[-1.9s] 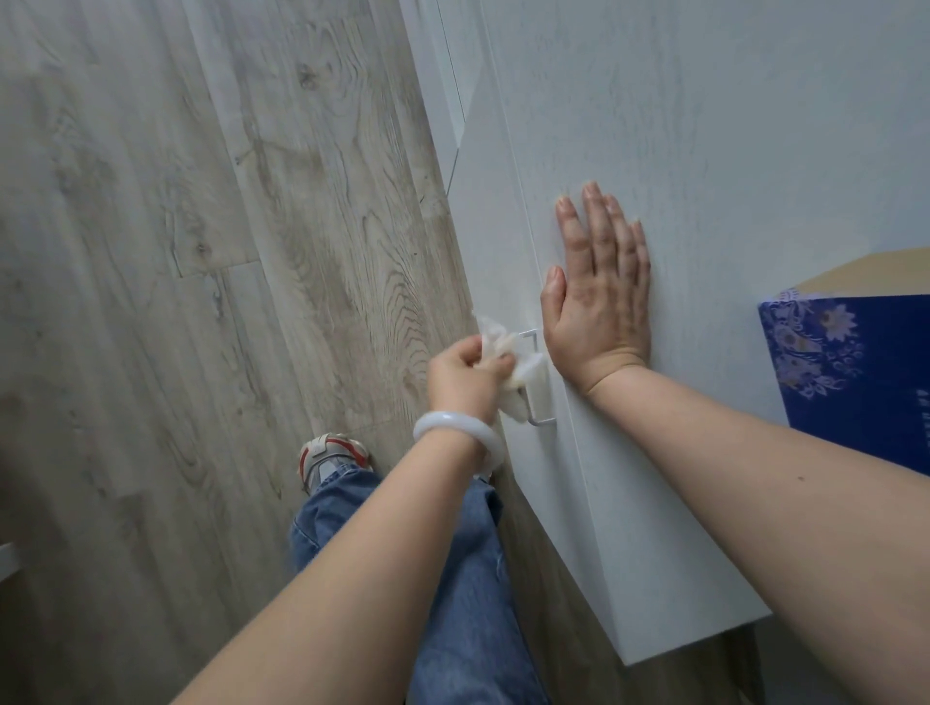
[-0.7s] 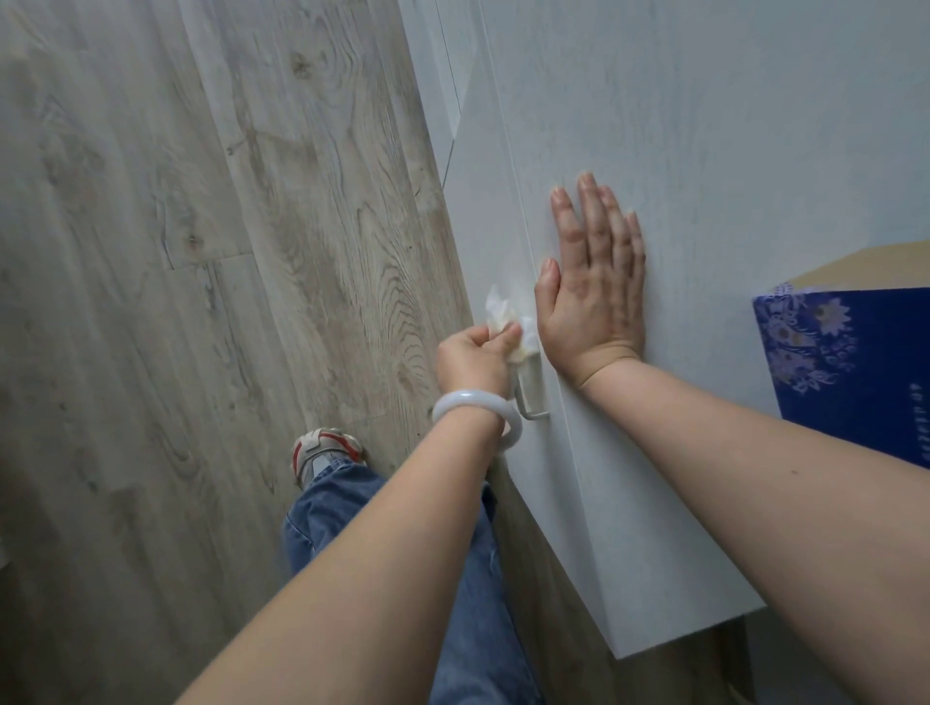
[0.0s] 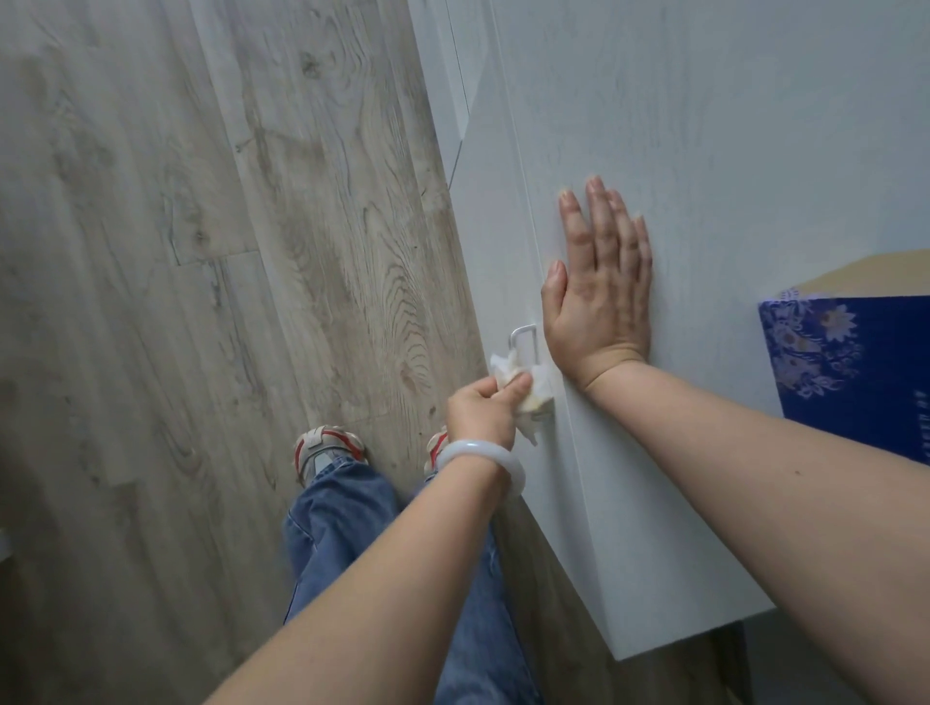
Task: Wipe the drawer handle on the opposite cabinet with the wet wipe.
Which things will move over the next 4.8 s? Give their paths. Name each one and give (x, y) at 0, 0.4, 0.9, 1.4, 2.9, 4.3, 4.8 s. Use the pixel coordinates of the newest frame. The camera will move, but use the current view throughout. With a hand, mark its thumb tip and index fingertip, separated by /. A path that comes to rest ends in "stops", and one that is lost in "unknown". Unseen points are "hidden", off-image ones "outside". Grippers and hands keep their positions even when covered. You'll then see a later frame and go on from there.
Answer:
white wet wipe: (525, 390) (518, 339) (526, 408) (492, 336) outside outside outside
left hand: (532, 380)/(536, 384) (526, 340)/(531, 341) (548, 418)/(541, 409) (510, 340)/(510, 352) outside outside outside
right hand: (563, 264)/(577, 192) (563, 265)/(578, 192) (563, 263)/(579, 193) (561, 264)/(577, 195) outside outside outside

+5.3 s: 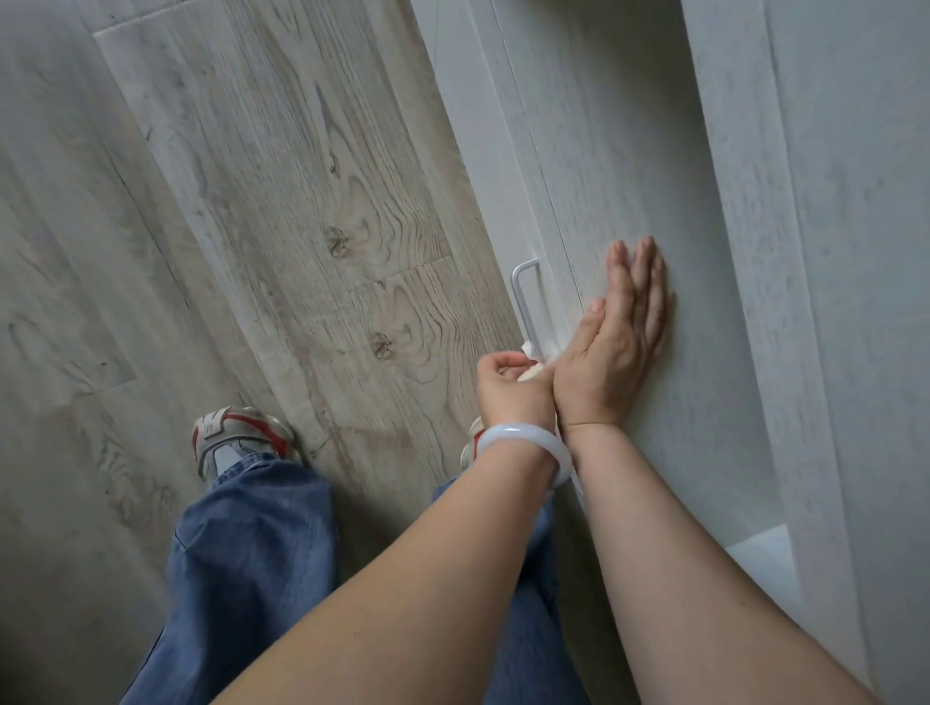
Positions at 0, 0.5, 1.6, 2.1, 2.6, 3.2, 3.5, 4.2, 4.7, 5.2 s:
white wet wipe: (532, 365) (532, 350) (507, 290) (530, 282) (529, 285) (538, 344) (532, 317) (522, 277) (537, 320) (531, 309)
left hand: (558, 368)/(531, 362) (563, 352)/(531, 326) (525, 292)/(502, 274) (530, 269)/(523, 267) (529, 270)/(501, 279) (558, 346)/(527, 336) (543, 304)/(516, 293) (532, 267)/(515, 266) (544, 309)/(532, 298) (543, 292)/(530, 295)
right hand: (609, 305)/(632, 252) (603, 305)/(628, 258) (600, 302)/(630, 252) (629, 298)/(662, 268) (630, 299)/(653, 280) (635, 294)/(663, 273) stops

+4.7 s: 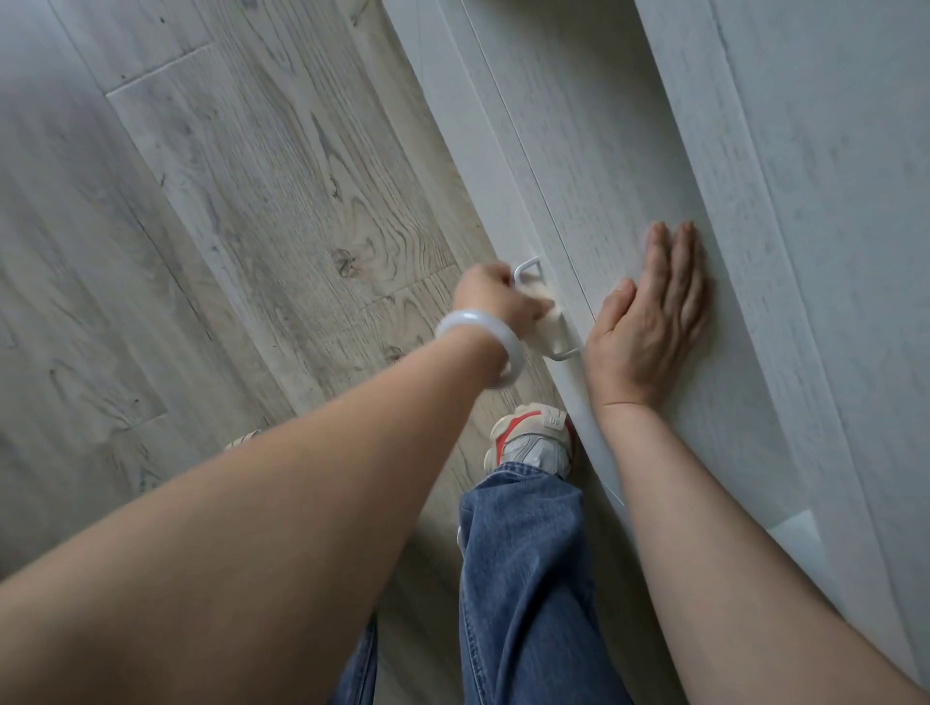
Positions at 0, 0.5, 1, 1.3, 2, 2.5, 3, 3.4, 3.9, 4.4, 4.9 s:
white wet wipe: (543, 317) (536, 307) (482, 271) (417, 300) outside outside hidden outside outside outside outside
left hand: (549, 305)/(537, 296) (546, 289)/(534, 293) (478, 291)/(482, 278) (423, 289)/(422, 279) outside unknown
right hand: (640, 279)/(672, 253) (635, 279)/(666, 254) (618, 279)/(640, 267) (511, 275)/(524, 249) unknown

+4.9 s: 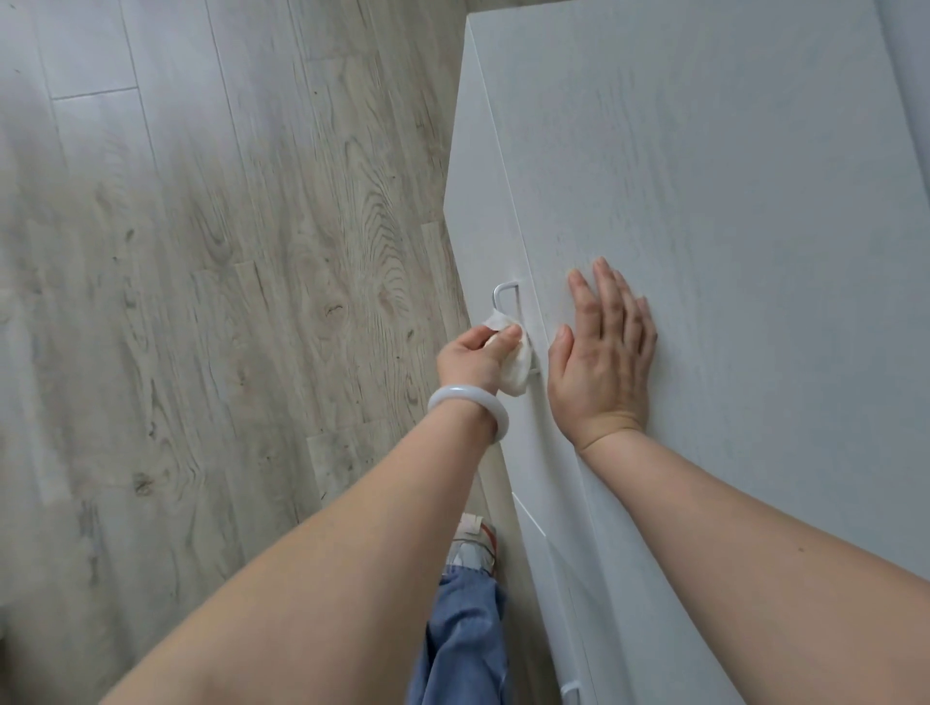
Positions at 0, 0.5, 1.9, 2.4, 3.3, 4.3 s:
white wet wipe: (511, 353) (524, 385) (518, 375) (512, 373) (504, 317) (515, 369)
left hand: (521, 331)/(517, 334) (537, 370)/(528, 369) (521, 350)/(515, 350) (513, 340)/(511, 334) (499, 283)/(505, 280) (522, 339)/(516, 331)

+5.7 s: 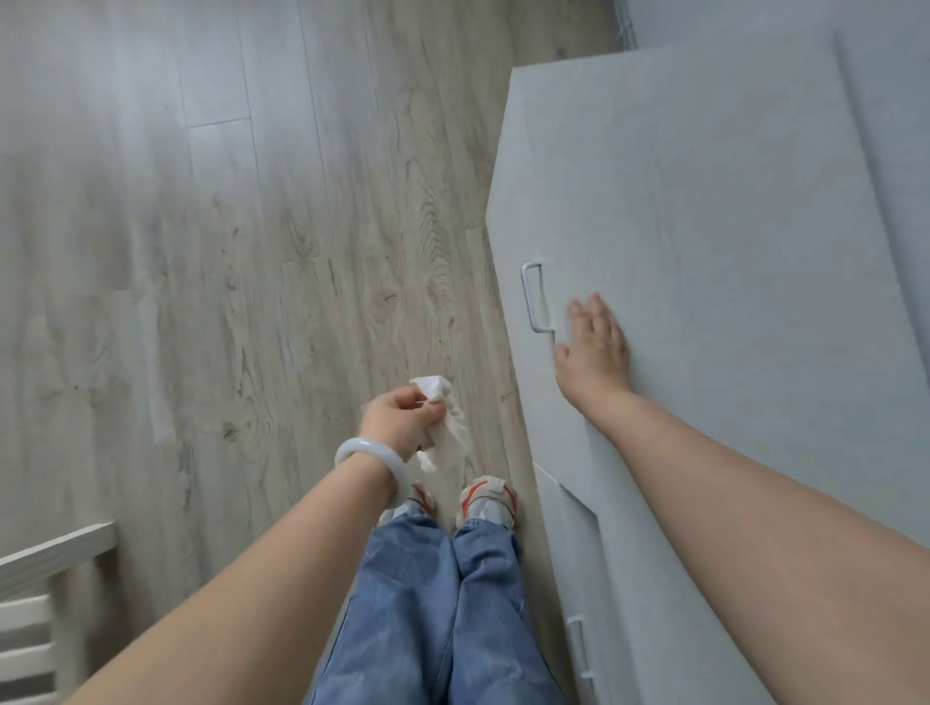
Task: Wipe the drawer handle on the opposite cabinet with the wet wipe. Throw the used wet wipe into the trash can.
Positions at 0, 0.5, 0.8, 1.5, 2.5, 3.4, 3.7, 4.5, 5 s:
white wet wipe: (443, 414) (567, 447) outside hidden hidden hidden hidden hidden hidden
left hand: (441, 407)/(448, 398) (595, 444)/(599, 414) outside unknown
right hand: (563, 343)/(574, 307) (866, 475)/(795, 494) unknown

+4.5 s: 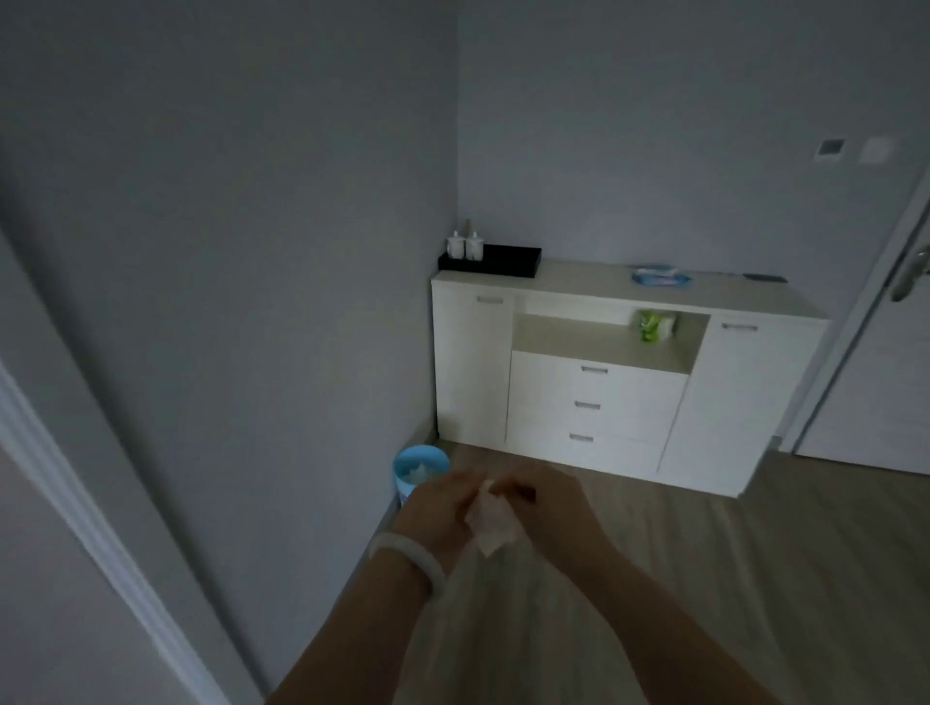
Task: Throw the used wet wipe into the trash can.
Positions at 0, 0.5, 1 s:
white wet wipe: (491, 519) (450, 390) (422, 344)
left hand: (482, 476)/(482, 482) (447, 378)/(448, 376) (422, 340)/(422, 339)
right hand: (501, 490)/(487, 494) (455, 381)/(454, 382) (462, 333)/(454, 331)

